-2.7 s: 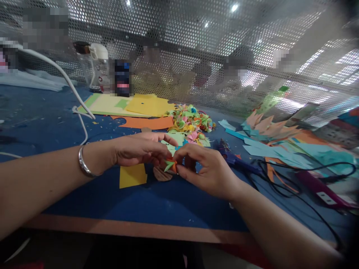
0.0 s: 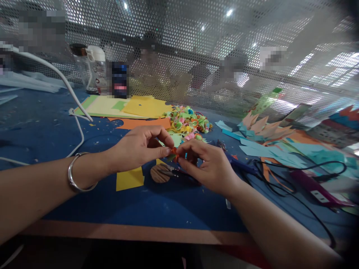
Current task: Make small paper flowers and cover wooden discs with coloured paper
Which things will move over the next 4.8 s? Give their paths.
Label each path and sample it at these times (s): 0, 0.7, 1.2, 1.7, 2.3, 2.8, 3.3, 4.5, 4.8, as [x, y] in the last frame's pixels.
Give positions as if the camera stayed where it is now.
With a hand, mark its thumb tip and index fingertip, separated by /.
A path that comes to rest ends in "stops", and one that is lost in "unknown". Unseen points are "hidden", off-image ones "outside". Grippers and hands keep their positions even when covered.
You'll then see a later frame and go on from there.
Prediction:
left hand: [173, 153]/[171, 148] [164, 153]/[170, 156] [165, 154]/[173, 155] [165, 153]/[171, 153] [167, 155]/[174, 155] [169, 157]/[173, 155] [166, 154]/[172, 153] [169, 156]/[171, 159] [171, 154]/[172, 154]

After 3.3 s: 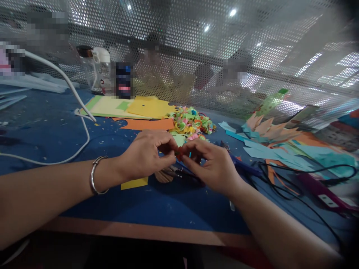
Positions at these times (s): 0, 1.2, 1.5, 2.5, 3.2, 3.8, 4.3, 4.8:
small orange paper flower: [179, 153] [182, 156] [181, 154] [175, 151] [168, 152] [170, 144] stops
blue hot glue gun: [239, 164] [239, 164] [239, 164] [239, 164] [239, 164] [239, 164] [232, 154] [234, 141]
left hand: [171, 154]/[176, 153] [173, 156]/[176, 159] [176, 155]/[177, 155] [167, 152]/[173, 152] [162, 157]/[164, 157] [168, 144]/[166, 145] [170, 147]/[169, 148] [170, 147]/[169, 147]
right hand: [183, 156]/[182, 155] [183, 158]/[182, 161] [184, 156]/[182, 158] [180, 152]/[176, 156] [172, 154]/[169, 159] [233, 156]/[228, 150] [237, 167]/[232, 158] [230, 161]/[232, 155]

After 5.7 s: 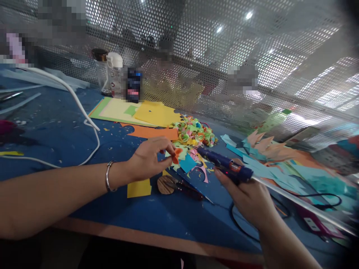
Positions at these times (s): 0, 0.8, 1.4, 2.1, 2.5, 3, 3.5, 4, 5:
small orange paper flower: [176, 155] [188, 189] [215, 208] [214, 238] [178, 149] [173, 146] stops
blue hot glue gun: [219, 164] [216, 137] [200, 132] [192, 136] [207, 137] [217, 159] [216, 161] stops
left hand: [174, 161]/[174, 161] [180, 189]/[182, 192] [200, 217]/[201, 223] [195, 244]/[196, 244] [174, 156]/[175, 152] [174, 146]/[170, 145] [175, 147]/[170, 146] [175, 149]/[170, 147] [176, 150]/[171, 150]

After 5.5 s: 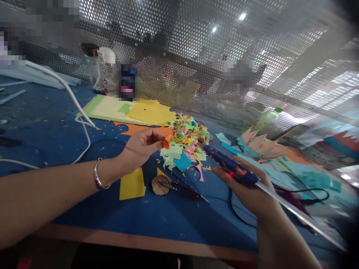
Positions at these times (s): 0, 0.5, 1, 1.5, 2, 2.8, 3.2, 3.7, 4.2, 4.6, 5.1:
small orange paper flower: [167, 140] [167, 135] [166, 135] [164, 134] [164, 134] [164, 135] [165, 135] [165, 136] [171, 149] [173, 151] [174, 152]
blue hot glue gun: [231, 167] [235, 172] [224, 170] [236, 177] stops
left hand: [168, 144]/[164, 142] [165, 139]/[162, 135] [165, 139]/[161, 135] [162, 137]/[159, 134] [162, 137]/[160, 134] [163, 138]/[160, 136] [163, 138]/[160, 135] [163, 139]/[161, 138] [169, 150]/[168, 150] [171, 151]/[170, 152] [170, 153]/[172, 153]
right hand: [215, 169]/[221, 173] [232, 178]/[233, 173] [213, 166]/[211, 163] [164, 164]/[162, 163] [166, 164]/[161, 162] [166, 164]/[161, 162] [165, 165]/[163, 163] [169, 163]/[167, 165] [184, 153]/[182, 156] [182, 155]/[181, 157] [182, 155]/[179, 157]

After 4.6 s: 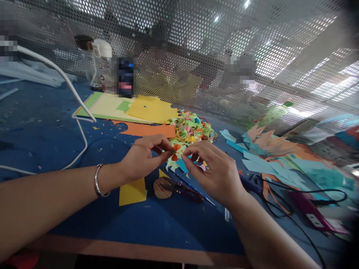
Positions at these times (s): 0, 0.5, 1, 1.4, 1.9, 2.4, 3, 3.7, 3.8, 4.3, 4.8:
left hand: [173, 153]/[173, 154] [172, 154]/[174, 154] [169, 151]/[173, 151] [170, 152]/[174, 153] [169, 153]/[173, 153] [169, 153]/[172, 153] [169, 153]/[173, 154] [173, 155]/[173, 155] [173, 156]/[173, 156] [171, 157]/[174, 159] [172, 159]/[175, 161]

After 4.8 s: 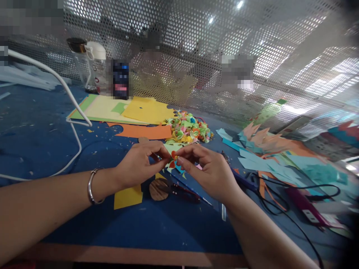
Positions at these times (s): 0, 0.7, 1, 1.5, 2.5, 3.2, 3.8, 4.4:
small orange paper flower: [173, 158] [173, 157] [173, 157] [173, 159] [173, 156] [166, 145] [194, 117] hidden
left hand: [167, 160]/[170, 162] [167, 158]/[169, 160] [167, 159]/[169, 160] [168, 160]/[168, 162] [170, 158]/[166, 159] [167, 149]/[161, 148] [191, 119]/[191, 119] [171, 141]/[174, 142]
right hand: [178, 159]/[175, 157] [178, 158]/[177, 157] [178, 158]/[176, 158] [178, 158]/[176, 158] [180, 154]/[177, 155] [193, 151]/[189, 148] [176, 167]/[168, 168] [168, 180]/[163, 183]

